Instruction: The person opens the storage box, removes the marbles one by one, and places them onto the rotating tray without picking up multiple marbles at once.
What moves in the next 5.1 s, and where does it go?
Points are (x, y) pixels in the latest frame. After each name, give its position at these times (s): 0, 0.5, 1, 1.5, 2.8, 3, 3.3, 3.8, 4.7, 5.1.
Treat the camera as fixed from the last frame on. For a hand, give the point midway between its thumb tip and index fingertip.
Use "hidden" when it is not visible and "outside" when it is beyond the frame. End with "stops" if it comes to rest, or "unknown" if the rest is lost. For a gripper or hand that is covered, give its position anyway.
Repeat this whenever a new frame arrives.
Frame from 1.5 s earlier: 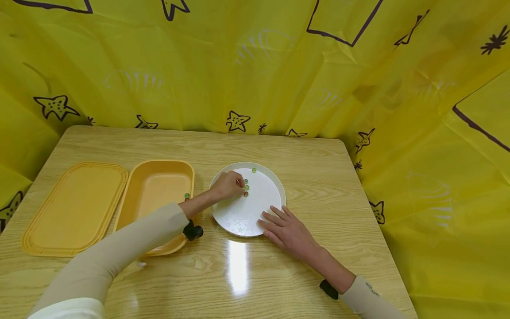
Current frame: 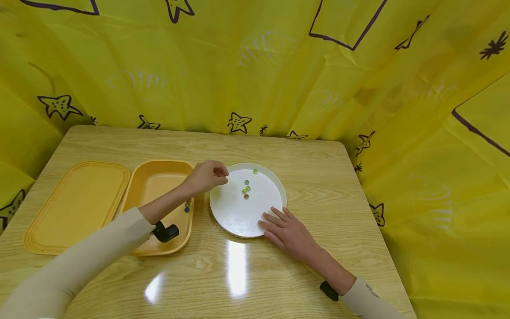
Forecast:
green glass marble: (189, 196) (189, 196) (189, 196) (189, 196) (189, 196) (189, 196) (189, 195) (187, 180) (200, 169) (220, 171)
left hand: (230, 179) (194, 172) (187, 181) (190, 188) (194, 195) (194, 196) (193, 195) (190, 183) (202, 170) (222, 172)

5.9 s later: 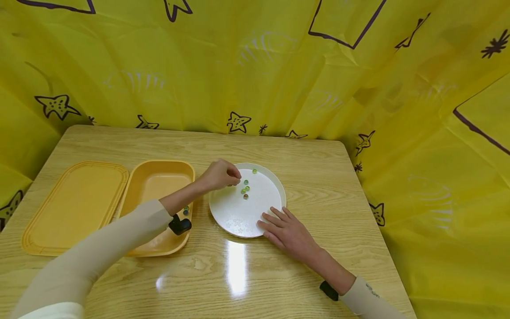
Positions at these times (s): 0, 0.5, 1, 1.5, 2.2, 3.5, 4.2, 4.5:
left hand: (243, 181) (244, 184) (245, 185) (245, 185) (243, 180) (189, 187) (189, 200) (192, 202)

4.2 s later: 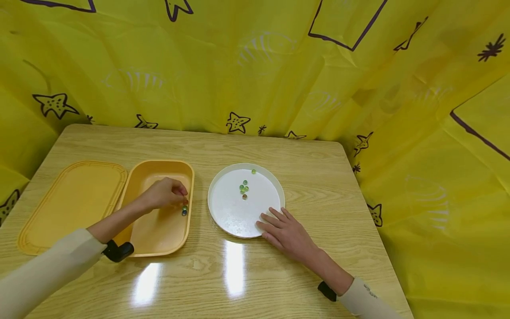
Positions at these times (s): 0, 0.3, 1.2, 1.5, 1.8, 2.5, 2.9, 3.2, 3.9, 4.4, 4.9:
red glass marble: (185, 202) (185, 203) (186, 202) (187, 195) (186, 186) (205, 181) (218, 182) (229, 180) (240, 179) stops
left hand: (188, 200) (191, 202) (191, 203) (189, 197) (190, 189) (207, 182) (221, 183) (232, 182) (243, 181) stops

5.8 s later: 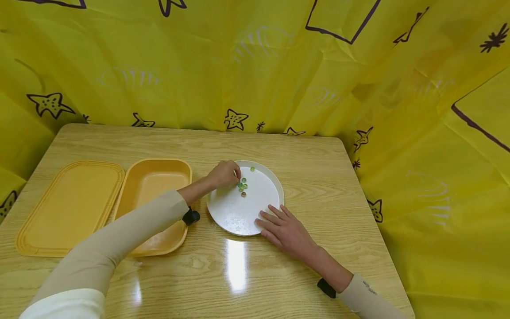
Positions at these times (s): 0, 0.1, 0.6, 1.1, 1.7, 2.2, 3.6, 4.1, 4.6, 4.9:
green glass marble: (183, 207) (183, 207) (183, 207) (183, 207) (183, 207) (183, 207) (183, 207) (184, 197) (186, 188) (191, 181)
left hand: (241, 181) (241, 180) (240, 176) (219, 172) (189, 184) (184, 197) (189, 208) (187, 200) (190, 191) (194, 182)

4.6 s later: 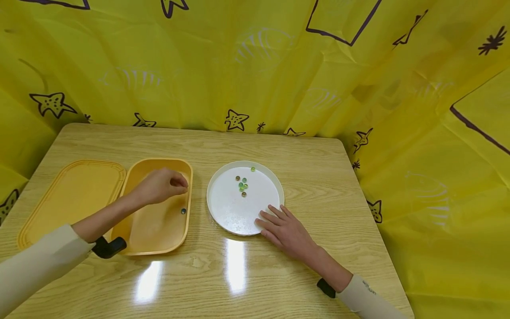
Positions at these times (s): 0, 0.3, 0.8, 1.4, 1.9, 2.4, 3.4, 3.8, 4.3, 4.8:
green glass marble: (186, 188) (192, 180) (215, 177) (234, 182) (237, 185) (238, 186) stops
left hand: (191, 191) (195, 181) (217, 179) (237, 184) (241, 188) (240, 188) (238, 189) (238, 188) (227, 185) (203, 187)

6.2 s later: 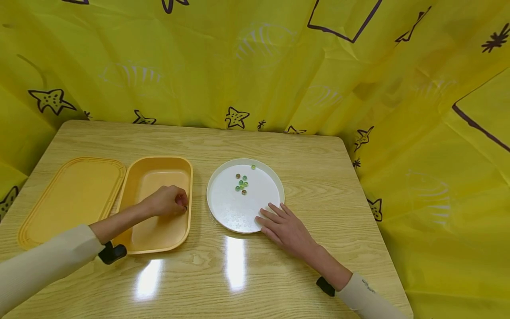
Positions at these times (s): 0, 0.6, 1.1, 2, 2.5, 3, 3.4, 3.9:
blue glass marble: (185, 208) (185, 208) (185, 201) (200, 182) (223, 179) (238, 177) (245, 176) (245, 177)
left hand: (188, 210) (188, 209) (188, 203) (203, 185) (226, 181) (241, 179) (248, 178) (248, 178)

